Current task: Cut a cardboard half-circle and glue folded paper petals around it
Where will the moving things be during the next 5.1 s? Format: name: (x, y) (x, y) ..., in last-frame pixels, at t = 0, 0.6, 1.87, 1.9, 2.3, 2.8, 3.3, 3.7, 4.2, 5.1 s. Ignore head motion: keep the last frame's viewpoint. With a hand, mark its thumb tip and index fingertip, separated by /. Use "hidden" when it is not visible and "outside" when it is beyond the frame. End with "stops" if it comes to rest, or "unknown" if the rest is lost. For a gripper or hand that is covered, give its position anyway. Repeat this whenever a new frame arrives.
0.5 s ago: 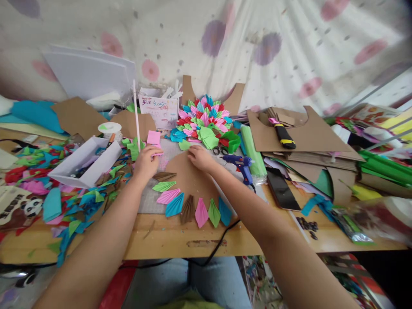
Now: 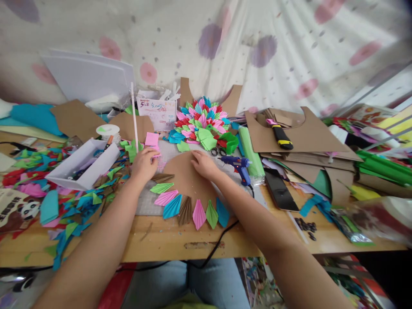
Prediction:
pink paper square: (153, 150) (151, 150) (156, 140) (159, 140) (191, 169) (188, 167) (188, 163) (181, 160) (146, 146) (146, 148)
pink paper square: hidden hidden hidden hidden hidden hidden hidden (194, 163) (193, 160) (192, 155)
left hand: (154, 158)/(161, 155) (153, 163)/(158, 156) (153, 139)/(153, 141) (158, 141)/(158, 143) (186, 174)/(187, 173) (180, 174)/(182, 168) (182, 163)/(184, 160) (175, 155)/(177, 150) (146, 147)/(144, 135) (147, 150)/(141, 137)
right hand: (192, 161)/(190, 152) (193, 166)/(189, 159) (195, 163)/(191, 154) (196, 162)/(191, 154) (199, 166)/(193, 164) (194, 174)/(194, 173) (194, 169)/(193, 164) (196, 167)/(194, 166) (199, 165)/(196, 162) (191, 158)/(186, 155)

